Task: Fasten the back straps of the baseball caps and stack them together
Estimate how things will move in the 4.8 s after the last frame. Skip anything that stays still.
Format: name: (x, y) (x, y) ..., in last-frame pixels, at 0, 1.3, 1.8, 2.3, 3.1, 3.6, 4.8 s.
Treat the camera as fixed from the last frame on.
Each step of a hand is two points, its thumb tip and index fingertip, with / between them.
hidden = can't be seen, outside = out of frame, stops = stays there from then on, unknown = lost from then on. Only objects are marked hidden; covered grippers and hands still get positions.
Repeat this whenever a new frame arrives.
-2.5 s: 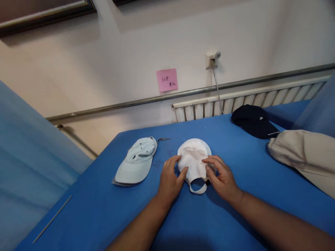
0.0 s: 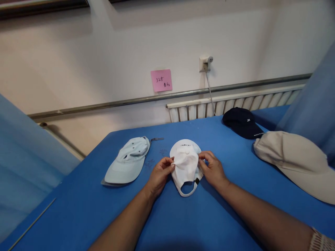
white CK baseball cap: (185, 163) (187, 163) (186, 160) (187, 159) (187, 163) (183, 166) (182, 171)
left hand: (176, 165)/(173, 165) (184, 178)/(181, 172) (179, 179)/(180, 180) (185, 172)/(178, 159) (174, 179)/(175, 178) (169, 180)/(169, 178) (164, 169)/(164, 166)
right hand: (200, 160)/(197, 158) (200, 164)/(198, 167) (200, 163)/(198, 165) (191, 168)/(193, 161) (196, 165)/(196, 162) (194, 167)/(195, 170) (194, 171)/(199, 178)

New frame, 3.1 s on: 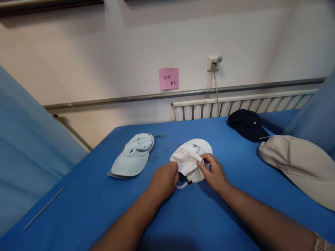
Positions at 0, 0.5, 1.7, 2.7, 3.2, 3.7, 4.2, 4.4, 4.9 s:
white CK baseball cap: (190, 160) (186, 163) (185, 168) (181, 172) (183, 173) (180, 176) (178, 181) (179, 170) (185, 151)
left hand: (177, 175)/(178, 174) (173, 175)/(172, 173) (169, 164)/(168, 162) (162, 160)/(162, 164) (167, 163)/(165, 167) (160, 159)/(165, 160) (157, 161)/(158, 158) (146, 157)/(145, 152) (168, 166)/(168, 163)
right hand: (199, 163)/(199, 160) (197, 165)/(198, 167) (197, 168)/(202, 175) (198, 172)/(199, 178) (205, 154)/(207, 153) (202, 157)/(205, 154) (202, 156)/(205, 164) (206, 155)/(206, 156) (201, 161)/(201, 161)

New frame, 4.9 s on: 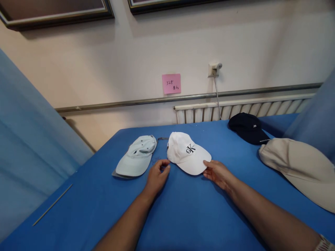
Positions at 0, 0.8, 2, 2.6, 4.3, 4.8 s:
white CK baseball cap: (187, 152) (209, 126) (219, 128) stops
light blue baseball cap: (137, 155) (137, 155) (137, 155) (139, 151) hidden (190, 150)
left hand: (170, 167)/(170, 163) (200, 157)/(197, 151) (196, 161)/(197, 156) (143, 152)/(142, 149) (178, 155)/(177, 160) (173, 154)/(171, 149)
right hand: (202, 162)/(203, 162) (220, 140)/(222, 140) unknown

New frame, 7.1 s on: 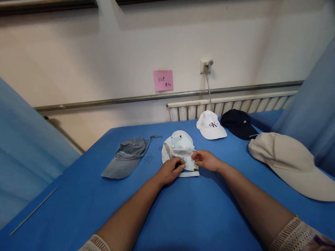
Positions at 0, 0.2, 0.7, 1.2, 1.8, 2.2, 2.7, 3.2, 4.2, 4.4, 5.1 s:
left hand: (185, 167)/(186, 167) (190, 179)/(188, 175) (184, 168)/(182, 169) (185, 168)/(182, 170) (185, 167)/(182, 168) (181, 158)/(181, 156) (185, 163)/(184, 165) (184, 163)/(181, 166) (186, 164)/(184, 167) stops
right hand: (196, 164)/(193, 160) (199, 167)/(193, 164) (195, 179)/(190, 167) (200, 171)/(194, 166) (198, 174)/(195, 174) (193, 157)/(192, 155) (192, 158)/(190, 157) (189, 162)/(189, 160) (187, 161)/(188, 161) (187, 166)/(186, 161) (189, 167)/(186, 166)

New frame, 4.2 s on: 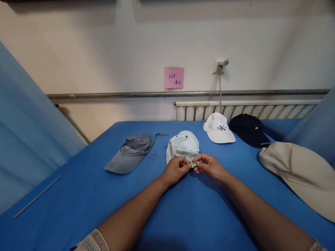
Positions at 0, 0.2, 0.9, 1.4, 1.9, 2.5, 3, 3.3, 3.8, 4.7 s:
right hand: (195, 163)/(195, 163) (194, 169)/(193, 162) (195, 170)/(193, 168) (195, 168)/(195, 163) (192, 171)/(192, 165) (195, 158)/(197, 163) (197, 160)/(199, 165) (200, 162)/(202, 165) (198, 155)/(196, 168) (199, 159)/(198, 152)

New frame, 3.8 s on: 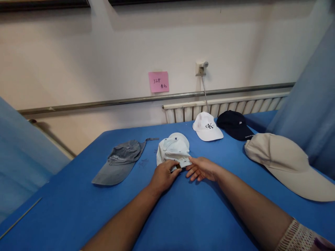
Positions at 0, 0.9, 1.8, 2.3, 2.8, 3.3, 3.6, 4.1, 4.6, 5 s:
left hand: (181, 170)/(181, 166) (179, 166)/(179, 164) (178, 164)/(179, 163) (179, 164)/(178, 160) (180, 166)/(179, 162) stops
right hand: (188, 157)/(187, 170) (187, 160)/(186, 153) (183, 160)/(182, 161) (184, 158)/(190, 161) (183, 160)/(185, 163) (184, 160)/(186, 163) (184, 159)/(186, 162) (185, 158)/(187, 162) (185, 159)/(188, 162) (182, 162)/(187, 158)

